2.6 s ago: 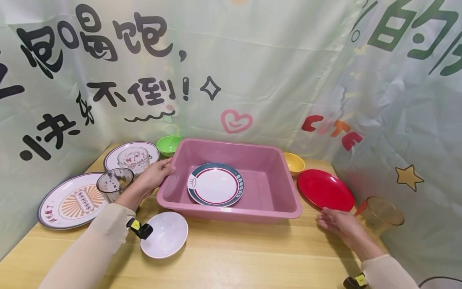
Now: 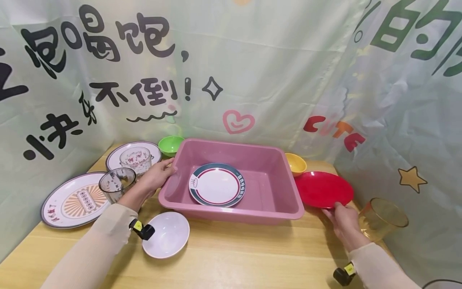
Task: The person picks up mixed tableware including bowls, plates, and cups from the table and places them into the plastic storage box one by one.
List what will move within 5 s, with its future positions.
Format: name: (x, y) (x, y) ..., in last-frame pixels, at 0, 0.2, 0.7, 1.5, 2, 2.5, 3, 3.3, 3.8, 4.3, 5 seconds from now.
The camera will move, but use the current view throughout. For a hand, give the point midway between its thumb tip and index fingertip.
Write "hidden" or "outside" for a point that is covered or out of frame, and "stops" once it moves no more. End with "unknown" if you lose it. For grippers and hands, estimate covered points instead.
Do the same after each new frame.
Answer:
red plate: (323, 189) (324, 190) (326, 191) (329, 186) (331, 178) (333, 166) (324, 153) (318, 150) (310, 148) (296, 143) (278, 141)
left hand: (178, 162) (178, 163) (178, 162) (178, 163) (178, 162) (178, 163) (178, 163) (179, 163) (180, 158) (183, 148) (197, 139)
right hand: (343, 204) (344, 204) (347, 205) (355, 201) (359, 192) (360, 180) (354, 165) (348, 162) (341, 157) (328, 151) (309, 145)

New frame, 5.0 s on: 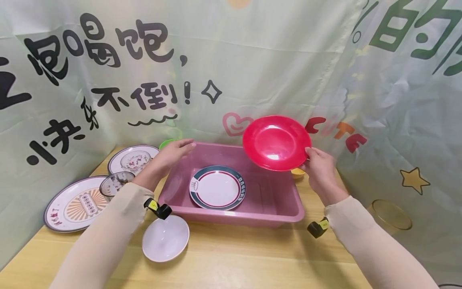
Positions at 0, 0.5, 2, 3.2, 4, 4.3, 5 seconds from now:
red plate: (277, 143) (265, 141) (234, 144) (227, 156) (224, 165) (222, 167) (220, 175)
left hand: (197, 142) (202, 137) (212, 132) (208, 144) (204, 155) (201, 158) (196, 165)
right hand: (309, 146) (297, 142) (265, 138) (255, 149) (251, 161) (249, 162) (247, 171)

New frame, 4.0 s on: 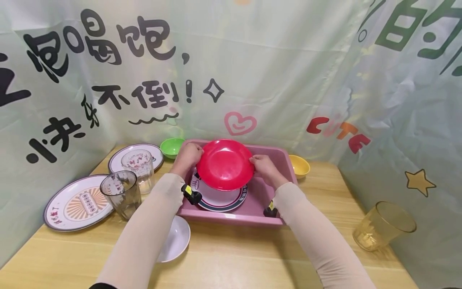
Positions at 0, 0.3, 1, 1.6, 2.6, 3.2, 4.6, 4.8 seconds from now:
red plate: (225, 165) (224, 167) (221, 175) (222, 180) (221, 184) (220, 185) stops
left hand: (206, 155) (202, 158) (197, 164) (196, 169) (199, 170) (199, 170) (203, 167) (204, 166)
right hand: (253, 161) (251, 162) (249, 171) (248, 176) (248, 179) (247, 182) (252, 170) (254, 167)

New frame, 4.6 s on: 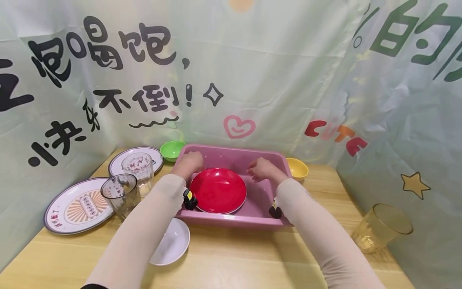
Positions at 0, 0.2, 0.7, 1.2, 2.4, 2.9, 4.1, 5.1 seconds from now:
left hand: (203, 169) (204, 168) (207, 164) (209, 160) (194, 159) (178, 156) (119, 153) (68, 177)
right hand: (251, 172) (253, 169) (261, 165) (273, 162) (295, 178) (294, 181) stops

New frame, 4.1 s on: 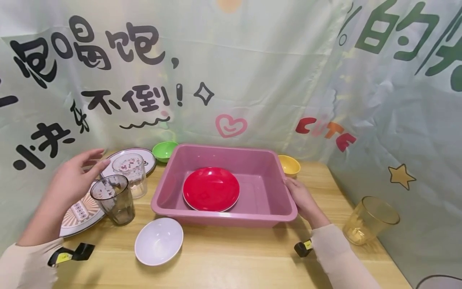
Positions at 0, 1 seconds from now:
left hand: (108, 154) (56, 180)

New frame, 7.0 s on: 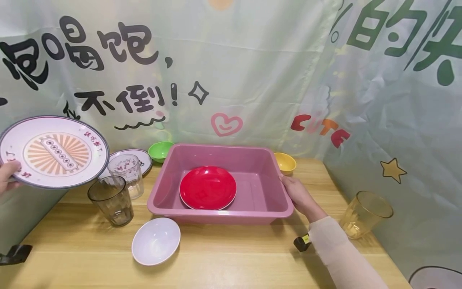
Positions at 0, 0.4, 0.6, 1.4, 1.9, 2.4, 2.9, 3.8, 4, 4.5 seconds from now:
white plate with orange sunburst: (55, 153) (69, 140) (78, 134) (109, 129) (129, 130) (147, 133) (163, 134) (192, 137) (196, 138) (205, 141)
left hand: (18, 159) (31, 142) (46, 135) (77, 126) (100, 124) (120, 122) (138, 123) (169, 124) (173, 125) (182, 128)
right hand: (282, 177) (282, 178) (282, 178) (282, 177) (284, 169) (274, 154) (260, 145) (249, 140) (248, 140) (242, 139)

